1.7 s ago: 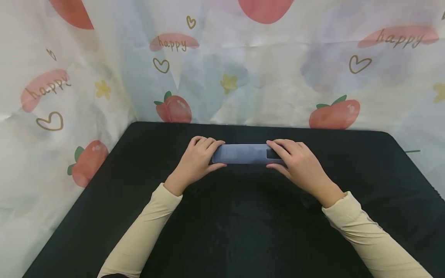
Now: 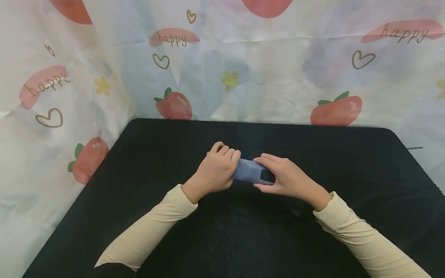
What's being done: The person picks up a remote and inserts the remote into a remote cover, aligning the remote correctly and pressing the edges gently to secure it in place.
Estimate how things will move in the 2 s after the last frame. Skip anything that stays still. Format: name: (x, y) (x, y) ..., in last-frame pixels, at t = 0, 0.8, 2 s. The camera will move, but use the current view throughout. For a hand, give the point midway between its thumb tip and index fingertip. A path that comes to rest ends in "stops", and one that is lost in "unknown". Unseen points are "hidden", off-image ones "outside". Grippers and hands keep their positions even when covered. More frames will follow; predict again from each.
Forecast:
remote in blue-gray cover: (243, 169) (246, 160) (211, 133)
left hand: (242, 162) (238, 154) (216, 136)
right hand: (262, 175) (264, 165) (224, 149)

